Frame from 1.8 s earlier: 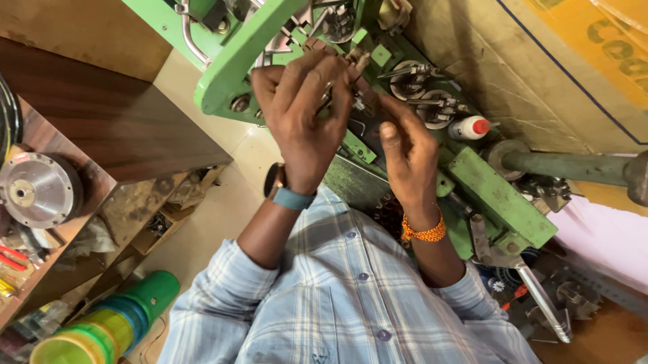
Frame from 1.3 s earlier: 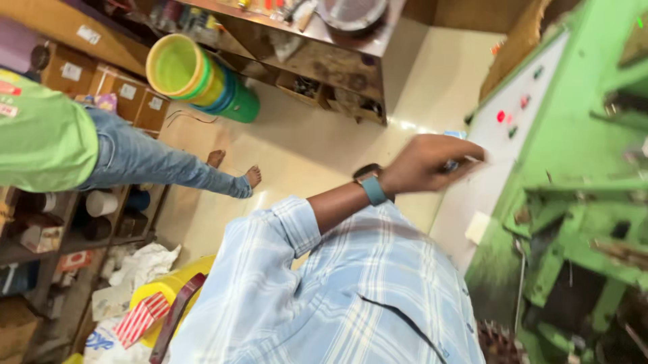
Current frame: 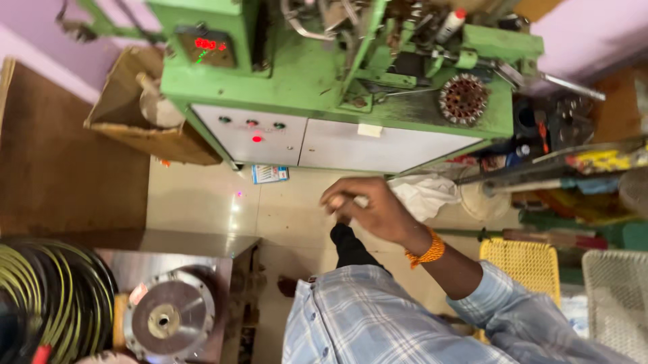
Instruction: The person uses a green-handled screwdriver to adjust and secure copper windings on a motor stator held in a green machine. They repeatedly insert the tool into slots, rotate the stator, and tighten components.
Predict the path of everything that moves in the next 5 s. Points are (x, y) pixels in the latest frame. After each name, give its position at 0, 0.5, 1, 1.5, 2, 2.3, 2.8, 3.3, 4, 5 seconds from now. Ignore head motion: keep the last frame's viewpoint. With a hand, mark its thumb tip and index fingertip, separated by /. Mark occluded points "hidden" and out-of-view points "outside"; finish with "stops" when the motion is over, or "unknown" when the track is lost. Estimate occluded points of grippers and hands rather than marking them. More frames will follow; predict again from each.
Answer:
green-handled screwdriver: hidden (415, 152) (455, 40) (425, 40) (422, 44) (604, 31) outside outside (415, 17) (419, 27)
brown slotted stator with white inserts: (393, 25) (393, 25) (393, 25) (393, 25) (393, 25) (393, 25) (393, 25) (388, 33) (384, 41) (405, 21)
right hand: (330, 201)/(324, 205) (409, 168)/(394, 151) (443, 35)/(450, 28) (415, 35)/(423, 30) (415, 36)/(424, 29) (592, 30)/(590, 19) outside outside/(412, 3) (408, 17)/(404, 9) (411, 43)/(396, 29)

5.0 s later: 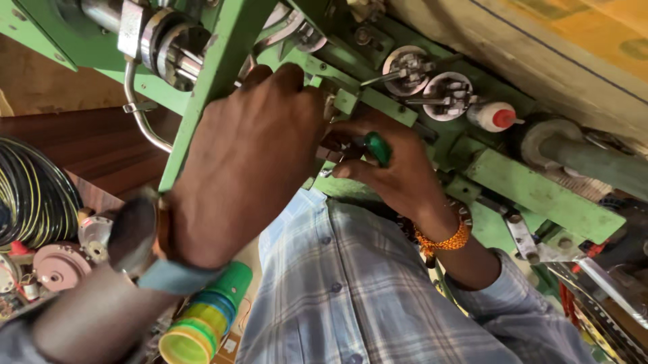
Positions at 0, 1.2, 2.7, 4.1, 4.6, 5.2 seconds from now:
green-handled screwdriver: (373, 145) (373, 136) (371, 133) (333, 149) (325, 139) (322, 135)
brown slotted stator with white inserts: (332, 145) (328, 149) (321, 144) (315, 144) (307, 140) (303, 141)
left hand: (307, 119)/(309, 112) (343, 111)/(336, 79) (310, 128)/(286, 116) (307, 147)/(315, 123) (293, 145)/(306, 123) (293, 141)/(301, 124)
right hand: (332, 175)/(336, 131) (336, 150)/(339, 122) (349, 121)/(350, 122) (331, 124)/(333, 127) (319, 115)/(324, 104) (314, 118)/(322, 88)

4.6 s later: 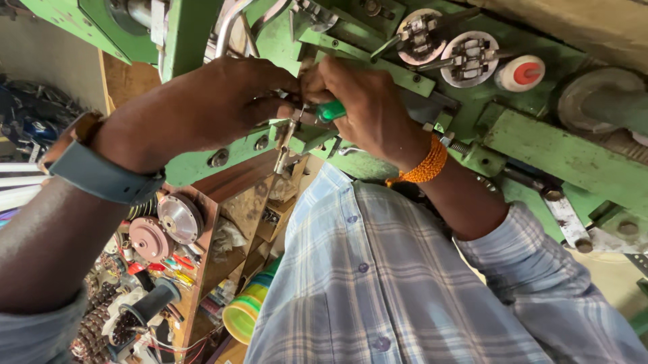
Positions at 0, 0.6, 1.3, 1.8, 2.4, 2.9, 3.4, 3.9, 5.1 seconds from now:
green-handled screwdriver: (326, 109) (323, 106) (320, 109) (324, 104) (323, 109) (413, 102) (372, 137) (432, 105) (364, 122)
brown slotted stator with white inserts: (299, 107) (296, 108) (294, 110) (291, 110) (291, 110) (299, 107) (314, 100) (299, 101) (314, 110)
left hand: (287, 113)/(302, 93) (287, 109)/(299, 95) (290, 111)/(301, 94) (288, 117)/(302, 103) (284, 104)/(305, 48) (276, 130)/(271, 93) (307, 156)/(296, 122) (319, 159)/(303, 128) (292, 125)/(300, 93)
right hand: (321, 87)/(321, 74) (318, 91)/(314, 56) (323, 109)/(321, 85) (322, 105)/(329, 87) (327, 97)/(331, 91) (373, 92)/(382, 90) (340, 139)/(351, 97) (385, 100)/(391, 66) (351, 96)/(349, 97)

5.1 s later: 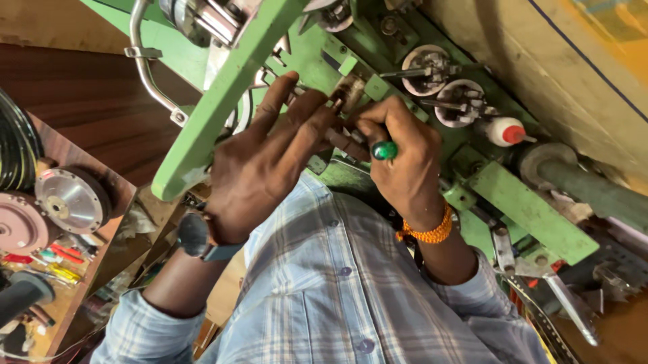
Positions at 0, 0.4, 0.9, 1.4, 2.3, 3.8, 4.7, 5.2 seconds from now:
green-handled screwdriver: (379, 149) (381, 158) (394, 142) (373, 132) (385, 145) (355, 146) (413, 135) (372, 124)
brown slotted stator with white inserts: (332, 125) (330, 130) (344, 137) (339, 136) (321, 128) (324, 129) (332, 134) (328, 144)
left hand: (299, 134)/(325, 106) (299, 139)/(324, 112) (293, 129)/(335, 106) (339, 136)/(344, 115) (286, 112)/(295, 104) (294, 110)/(282, 110) (313, 116)/(313, 102) (309, 121)/(303, 106)
right hand: (370, 118)/(370, 120) (370, 125)/(375, 125) (368, 114)/(367, 119) (363, 118)/(367, 119) (354, 110)/(358, 104) (344, 122)/(343, 115) (372, 112)/(365, 110) (337, 130)/(344, 102)

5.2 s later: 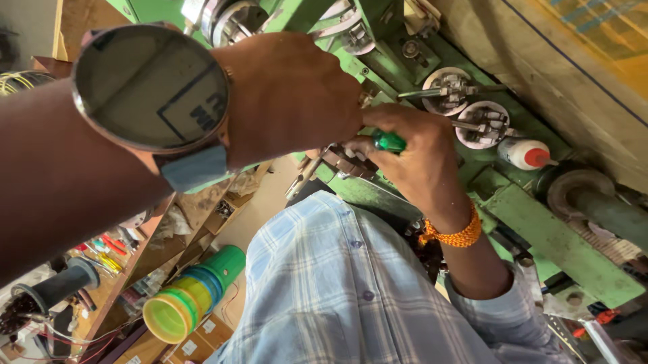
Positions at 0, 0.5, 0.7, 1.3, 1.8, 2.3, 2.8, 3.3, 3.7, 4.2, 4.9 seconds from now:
green-handled screwdriver: (383, 140) (358, 157) (364, 173) (399, 150) (383, 123) (392, 123) (407, 165) (418, 144) (362, 160) (369, 176) (343, 186)
brown slotted stator with white inserts: (337, 155) (335, 147) (341, 152) (348, 150) (331, 135) (331, 135) (331, 135) (332, 135) (345, 130) (372, 133) (372, 140)
left hand: (321, 132)/(316, 118) (320, 127)/(312, 118) (324, 130)/(315, 119) (318, 139)/(306, 133) (277, 310)/(272, 240) (232, 244)/(238, 223) (203, 140)/(204, 133) (288, 106)/(304, 83) (332, 151)/(361, 128) (383, 131)/(395, 132) (386, 144)/(395, 137)
right hand: (350, 143)/(357, 117) (365, 139)/(346, 126) (357, 144)/(352, 136) (383, 142)/(361, 128) (393, 133)/(377, 113) (399, 150)/(396, 124) (380, 150)/(396, 124) (384, 125)/(393, 122) (371, 142)/(374, 147) (383, 153)/(387, 160) (370, 155)/(378, 166)

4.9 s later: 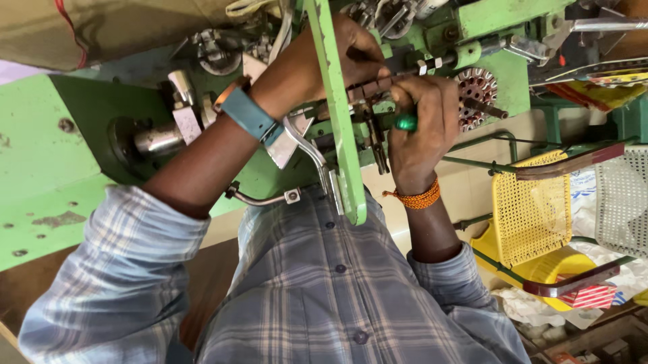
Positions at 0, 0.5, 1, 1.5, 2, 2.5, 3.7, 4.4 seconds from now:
green-handled screwdriver: (402, 119) (390, 137) (376, 145) (369, 155) (365, 140) (367, 136) (382, 130) (401, 119)
left hand: (386, 71)/(380, 66) (369, 91)/(348, 88) (350, 93)/(335, 94) (357, 102)/(349, 90) (351, 94)/(343, 86) (340, 105)/(360, 74) (342, 107)/(352, 70) (360, 108)/(365, 72)
right hand: (392, 82)/(406, 79) (381, 101)/(391, 99) (360, 111)/(376, 108) (352, 123)/(366, 119) (347, 121)/(363, 107) (371, 119)/(370, 111) (354, 117)/(377, 99) (391, 95)/(399, 96)

